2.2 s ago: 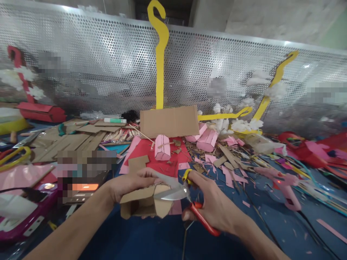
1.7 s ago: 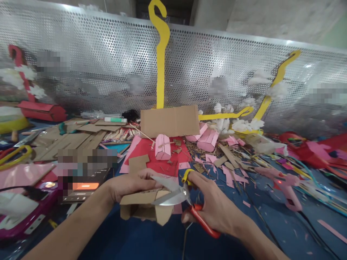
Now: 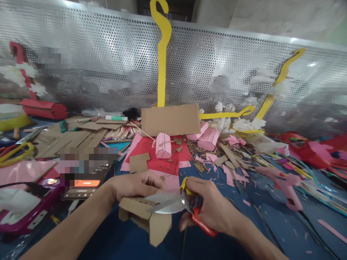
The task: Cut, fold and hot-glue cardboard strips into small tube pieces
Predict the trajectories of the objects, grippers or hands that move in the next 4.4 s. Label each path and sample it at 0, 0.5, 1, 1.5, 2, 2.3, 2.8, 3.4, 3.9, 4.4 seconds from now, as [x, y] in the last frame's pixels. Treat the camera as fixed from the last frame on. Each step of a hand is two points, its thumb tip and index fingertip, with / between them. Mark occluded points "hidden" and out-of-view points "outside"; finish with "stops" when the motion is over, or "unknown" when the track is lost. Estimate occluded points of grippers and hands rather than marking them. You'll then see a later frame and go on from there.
brown folded cardboard tube: [145, 216] [153, 183] [153, 180] [157, 169] [166, 169] [167, 167] [167, 166] [178, 172] stops
scissors with red and yellow handles: [185, 201] [197, 179] [197, 178] [198, 171] [200, 170] [199, 169] [194, 167] [192, 164] stops
left hand: [166, 194]/[163, 206] [161, 163]/[162, 170] [159, 157]/[164, 163] [162, 154]/[166, 159] [162, 154]/[168, 153] [162, 151]/[167, 151] [167, 157]/[167, 152] [182, 175]/[172, 162] [184, 176]/[172, 162] [177, 167]/[169, 157]
right hand: [172, 228]/[193, 205] [186, 186]/[195, 180] [187, 187]/[198, 183] [187, 177]/[195, 176] [190, 171]/[196, 174] [191, 172]/[194, 172] [197, 175]/[198, 167] [190, 177]/[189, 177] [192, 176]/[192, 182] [220, 156]/[215, 171]

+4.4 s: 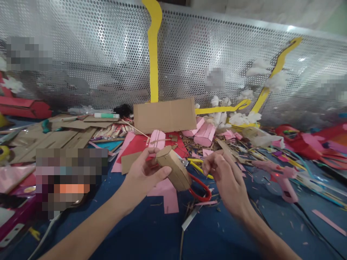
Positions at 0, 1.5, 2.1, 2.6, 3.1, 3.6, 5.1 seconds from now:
brown folded cardboard tube: [174, 168] [176, 182] [177, 183] [175, 181] [176, 180] [176, 179] [175, 175]
left hand: [171, 166]/[163, 156] [177, 175]/[175, 159] [179, 179]/[177, 161] [177, 177]/[174, 162] [177, 174]/[174, 161] [176, 174]/[173, 162] [172, 169]/[172, 158]
right hand: [217, 153]/[212, 168] [182, 179]/[184, 187] [184, 173]/[183, 179] [184, 175]/[182, 176] [185, 176]/[182, 175] [183, 178]/[184, 180] [192, 166]/[189, 175]

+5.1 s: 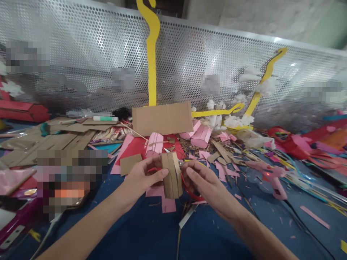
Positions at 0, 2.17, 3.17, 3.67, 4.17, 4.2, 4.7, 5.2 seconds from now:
brown folded cardboard tube: [172, 176] [164, 157] stops
pink hot glue gun: [270, 173] hidden hidden [207, 165] stops
left hand: [169, 169]/[170, 159] [159, 157]/[153, 153] [165, 167]/[153, 164] stops

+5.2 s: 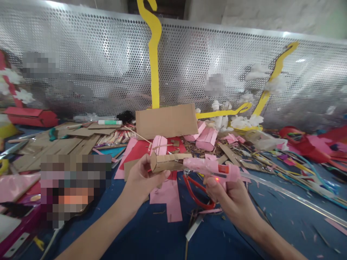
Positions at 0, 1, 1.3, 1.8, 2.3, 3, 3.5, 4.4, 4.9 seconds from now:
left hand: [170, 171]/[158, 168] [169, 170]/[156, 168] [168, 170]/[157, 166] [167, 168]/[159, 162] [166, 167]/[159, 160] stops

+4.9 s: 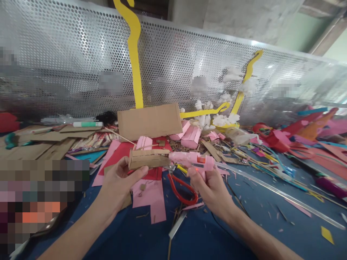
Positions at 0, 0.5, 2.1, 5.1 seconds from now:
left hand: [148, 166]/[141, 160] [149, 166]/[142, 159] [151, 172]/[145, 167] [153, 172]/[142, 169]
right hand: [189, 168]/[201, 187] [189, 168]/[202, 189] [189, 175]/[195, 192] [189, 174]/[198, 195]

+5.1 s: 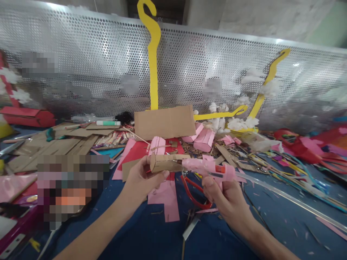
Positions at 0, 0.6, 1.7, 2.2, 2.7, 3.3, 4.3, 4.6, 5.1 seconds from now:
brown folded cardboard tube: [169, 163] [168, 162] [162, 153] [164, 156] [164, 155] [169, 165] [173, 182] stops
pink hot glue gun: [212, 171] [213, 170] [274, 150] [282, 166] [289, 180] [295, 187] stops
left hand: [169, 172]/[157, 168] [168, 170]/[157, 166] [162, 162]/[155, 154] [162, 164]/[156, 154] [162, 163]/[156, 156] [164, 165]/[160, 158] [173, 175]/[173, 167] [172, 177]/[171, 169] [172, 178]/[172, 169]
right hand: [205, 177]/[214, 200] [206, 176]/[219, 199] [270, 151]/[265, 170] unknown

